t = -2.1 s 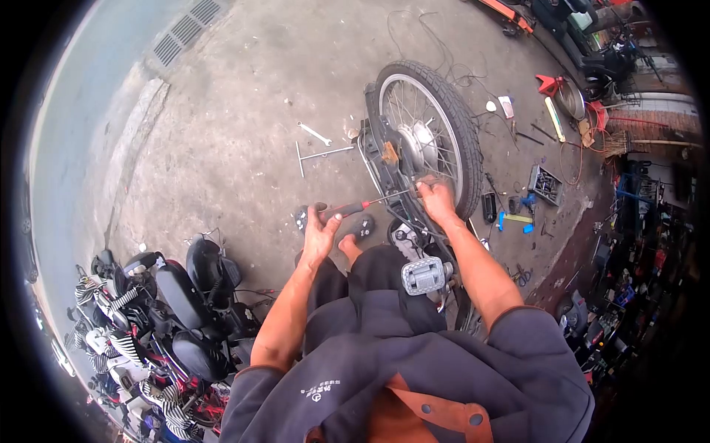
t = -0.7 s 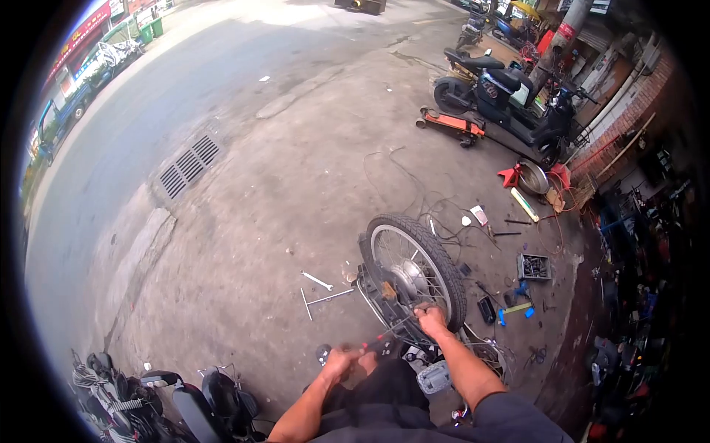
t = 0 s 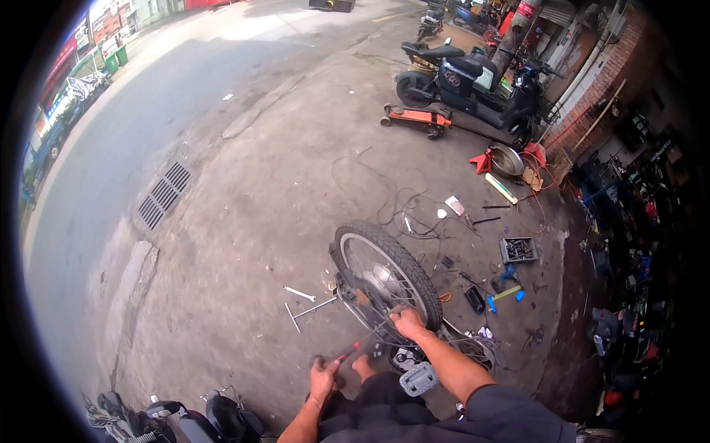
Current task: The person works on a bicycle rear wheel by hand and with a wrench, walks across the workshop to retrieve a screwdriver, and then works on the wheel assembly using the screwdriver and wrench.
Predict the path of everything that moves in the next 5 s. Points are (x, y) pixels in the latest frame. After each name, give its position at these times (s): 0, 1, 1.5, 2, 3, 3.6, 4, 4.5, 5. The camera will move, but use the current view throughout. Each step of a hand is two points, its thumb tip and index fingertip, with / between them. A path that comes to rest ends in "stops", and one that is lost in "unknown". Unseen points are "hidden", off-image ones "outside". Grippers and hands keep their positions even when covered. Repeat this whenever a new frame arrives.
left hand: (334, 358)/(333, 362) (345, 368)/(332, 358) (342, 366)/(332, 359) (335, 356)/(333, 357) (334, 353)/(337, 358) (338, 357)/(340, 359) (338, 355)/(339, 358) (333, 349)/(332, 353) (342, 357)/(336, 357)

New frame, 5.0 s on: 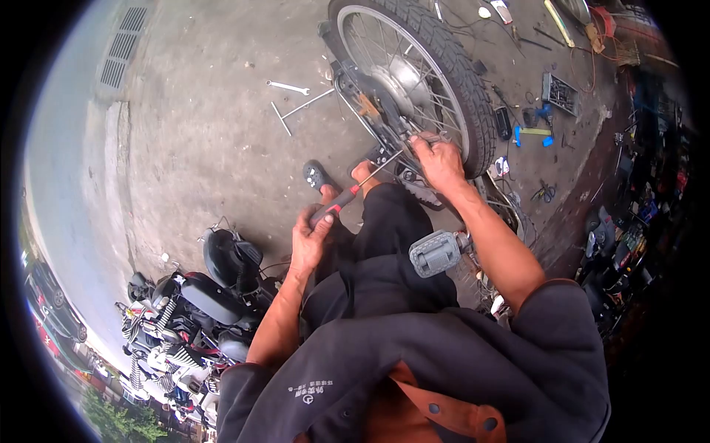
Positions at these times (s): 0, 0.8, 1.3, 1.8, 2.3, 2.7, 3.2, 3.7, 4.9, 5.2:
small metal wrench: (430, 138) (430, 138) (432, 140) (431, 156) (427, 158) (419, 152) (408, 150) stops
left hand: (331, 216)/(324, 209) (335, 216)/(324, 205) (337, 215)/(330, 209) (332, 208)/(318, 198) (334, 209)/(320, 198) (334, 215)/(321, 200) (332, 206)/(327, 203) (323, 211)/(317, 200) (313, 204)/(329, 206) (310, 205)/(320, 207)
right hand: (415, 138)/(419, 148) (412, 139)/(414, 143) (414, 140)/(414, 141) (417, 158)/(412, 147) (422, 153)/(414, 144) (421, 154)/(414, 141) (414, 155)/(412, 144) (414, 149)/(412, 143) stops

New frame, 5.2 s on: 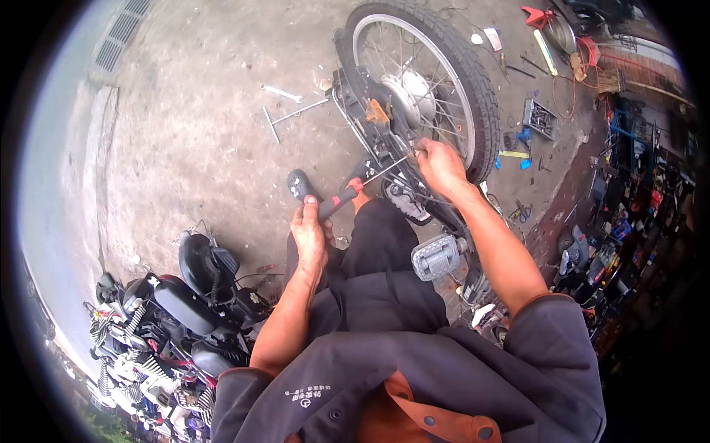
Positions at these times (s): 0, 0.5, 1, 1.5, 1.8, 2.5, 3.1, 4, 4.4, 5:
left hand: (314, 202)/(323, 206) (316, 196)/(317, 198) (320, 201)/(316, 199) (321, 200)/(317, 199) (318, 198)/(316, 196) (318, 197)/(314, 196) (324, 195)/(317, 193) (323, 197)/(317, 195) (322, 197)/(320, 196) (328, 201)/(319, 201)

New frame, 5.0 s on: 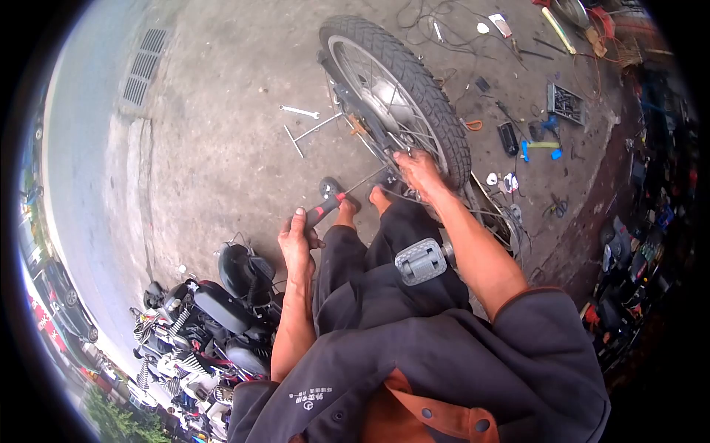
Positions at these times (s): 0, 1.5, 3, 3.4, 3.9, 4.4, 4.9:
red and black screwdriver: (335, 202) (335, 201) (335, 202) (335, 201) (335, 202) (335, 202) (303, 209)
small metal wrench: (404, 156) (403, 156) (401, 158) (404, 168) (408, 176) (413, 161) (413, 166)
left hand: (307, 214)/(306, 213) (305, 214)/(308, 212) (308, 217)/(309, 214) (309, 218)/(310, 215) (308, 216)/(310, 214) (308, 218)/(310, 216) (280, 231)/(286, 230)

